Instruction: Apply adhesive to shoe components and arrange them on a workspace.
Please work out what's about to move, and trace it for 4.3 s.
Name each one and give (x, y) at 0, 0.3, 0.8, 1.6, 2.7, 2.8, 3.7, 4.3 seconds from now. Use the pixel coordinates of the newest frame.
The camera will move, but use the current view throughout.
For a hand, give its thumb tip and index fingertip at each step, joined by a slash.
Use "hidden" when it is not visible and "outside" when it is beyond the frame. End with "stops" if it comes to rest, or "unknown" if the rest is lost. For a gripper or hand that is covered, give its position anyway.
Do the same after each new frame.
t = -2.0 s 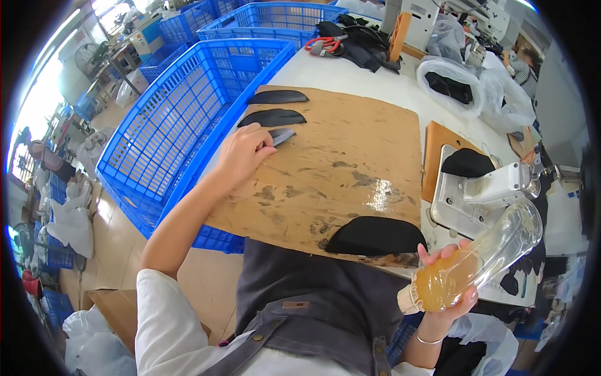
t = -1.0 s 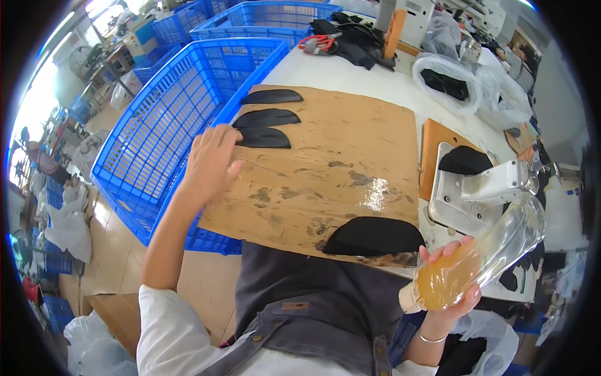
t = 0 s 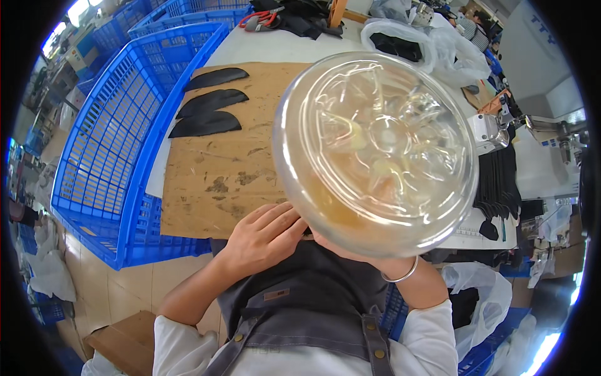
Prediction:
clear bottle of amber glue: (374, 158) (444, 163) (455, 202) (494, 227) (450, 218) stops
black half-moon shoe piece: (345, 209) (345, 209) (345, 209) (345, 209) (371, 201) (358, 154) (206, 155) (205, 152)
left hand: (291, 238)/(305, 222) (293, 235)/(304, 221) (300, 229)/(304, 222) (327, 225)/(318, 209) (363, 204)/(358, 194) (339, 166)/(331, 156) (203, 172)/(196, 169) (205, 169)/(197, 166)
right hand: (305, 221)/(331, 163) (371, 210)/(391, 174) (368, 235)/(410, 172) (475, 229)/(489, 205) (450, 252)/(424, 199) (451, 252)/(428, 199) (464, 249)/(436, 200) (462, 252)/(434, 201)

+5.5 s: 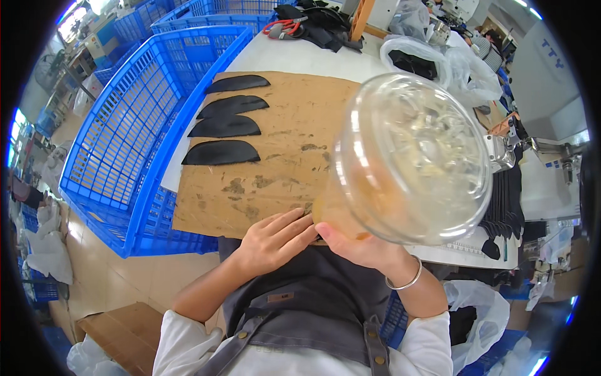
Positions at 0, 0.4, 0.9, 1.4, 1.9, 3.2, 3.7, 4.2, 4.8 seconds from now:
clear bottle of amber glue: (404, 164) (402, 170) (497, 233) (398, 217) (490, 235) (463, 236) (461, 237) (452, 230) (452, 228)
black half-moon shoe piece: (357, 216) (357, 216) (357, 216) (357, 216) (357, 216) (380, 214) (384, 215) (393, 207) (213, 186)
left hand: (305, 243)/(314, 226) (304, 245)/(316, 227) (305, 231)/(310, 225) (303, 237)/(307, 229) (330, 222)/(322, 195) (377, 235)/(384, 196) (378, 224)/(384, 199) (382, 213)/(377, 202) (218, 201)/(213, 198)
right hand: (321, 237)/(331, 189) (326, 216)/(340, 187) (452, 231)/(490, 210) (331, 232)/(355, 194) (466, 235)/(485, 220) (456, 258)/(446, 221) (459, 259)/(443, 221) (452, 259)/(432, 210) (458, 255)/(437, 207)

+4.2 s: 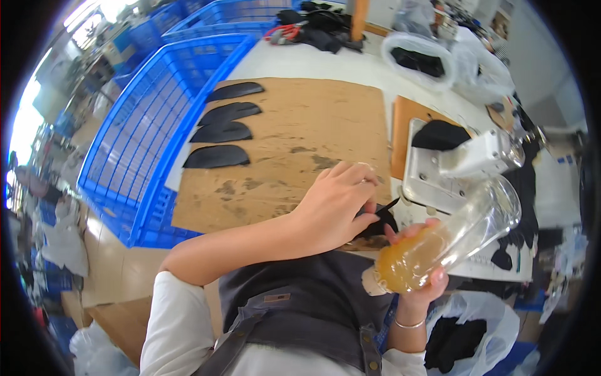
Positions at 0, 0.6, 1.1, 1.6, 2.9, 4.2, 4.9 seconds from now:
clear bottle of amber glue: (446, 239) (445, 236) (447, 238) (456, 239) (461, 184) (483, 254) (459, 254)
black half-moon shoe piece: (380, 211) (212, 186) (221, 183) (214, 178) stops
black half-moon shoe piece: hidden (343, 220) (343, 220) (343, 220) (343, 220) (343, 220) (372, 223)
left hand: (368, 217)/(361, 205) (215, 200)/(210, 196) (224, 198)/(218, 194) (243, 211)/(237, 190) (287, 241)/(301, 225) (288, 233)/(285, 221) (357, 233)/(371, 207)
right hand: (442, 271)/(427, 216) (449, 268)/(432, 212) (449, 271)/(433, 214) (449, 271)/(447, 209) (391, 216)/(430, 181) (465, 268)/(482, 233) (461, 279)/(446, 232)

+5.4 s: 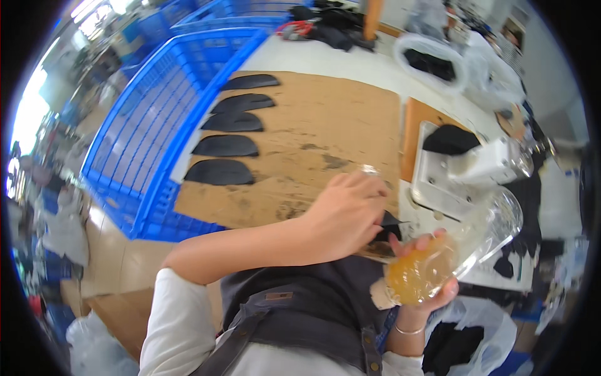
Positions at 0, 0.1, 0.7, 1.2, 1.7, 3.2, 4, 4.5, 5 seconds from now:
clear bottle of amber glue: (450, 250) (449, 251) (452, 244) (456, 245) (428, 205) (380, 230) (472, 257) (462, 254) (452, 243)
black half-moon shoe piece: (388, 221) (385, 213) (212, 203) (210, 199) (205, 199) stops
black half-moon shoe piece: hidden hidden (344, 223) (344, 223) (344, 223) (344, 223) (344, 223) (368, 220) (333, 138)
left hand: (375, 229)/(371, 221) (371, 220)/(363, 214) (212, 219)/(209, 216) (218, 216)/(202, 211) (295, 243)/(306, 228) (291, 238)/(297, 228) (362, 248)/(378, 206) (359, 232)/(371, 204) (323, 131)/(312, 127)
right hand: (454, 284)/(438, 227) (456, 285)/(439, 227) (466, 270)/(443, 218) (470, 274)/(450, 218) (318, 242)/(355, 178) (312, 236)/(338, 195) (463, 275)/(467, 236) (456, 289)/(442, 232) (446, 282)/(433, 225)

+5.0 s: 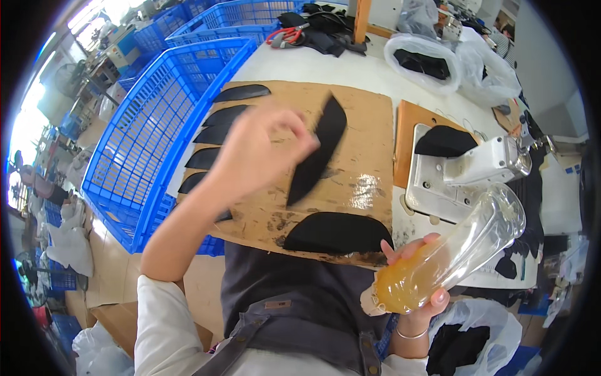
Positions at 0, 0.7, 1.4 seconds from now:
clear bottle of amber glue: (446, 252) (451, 261) (456, 265)
black half-moon shoe piece: (318, 149) (305, 95) (305, 95)
left hand: (307, 143)/(295, 140) (311, 104)/(315, 97) (306, 101)/(300, 95)
right hand: (439, 293)/(426, 232) (454, 297)/(436, 233) (457, 303)/(441, 239)

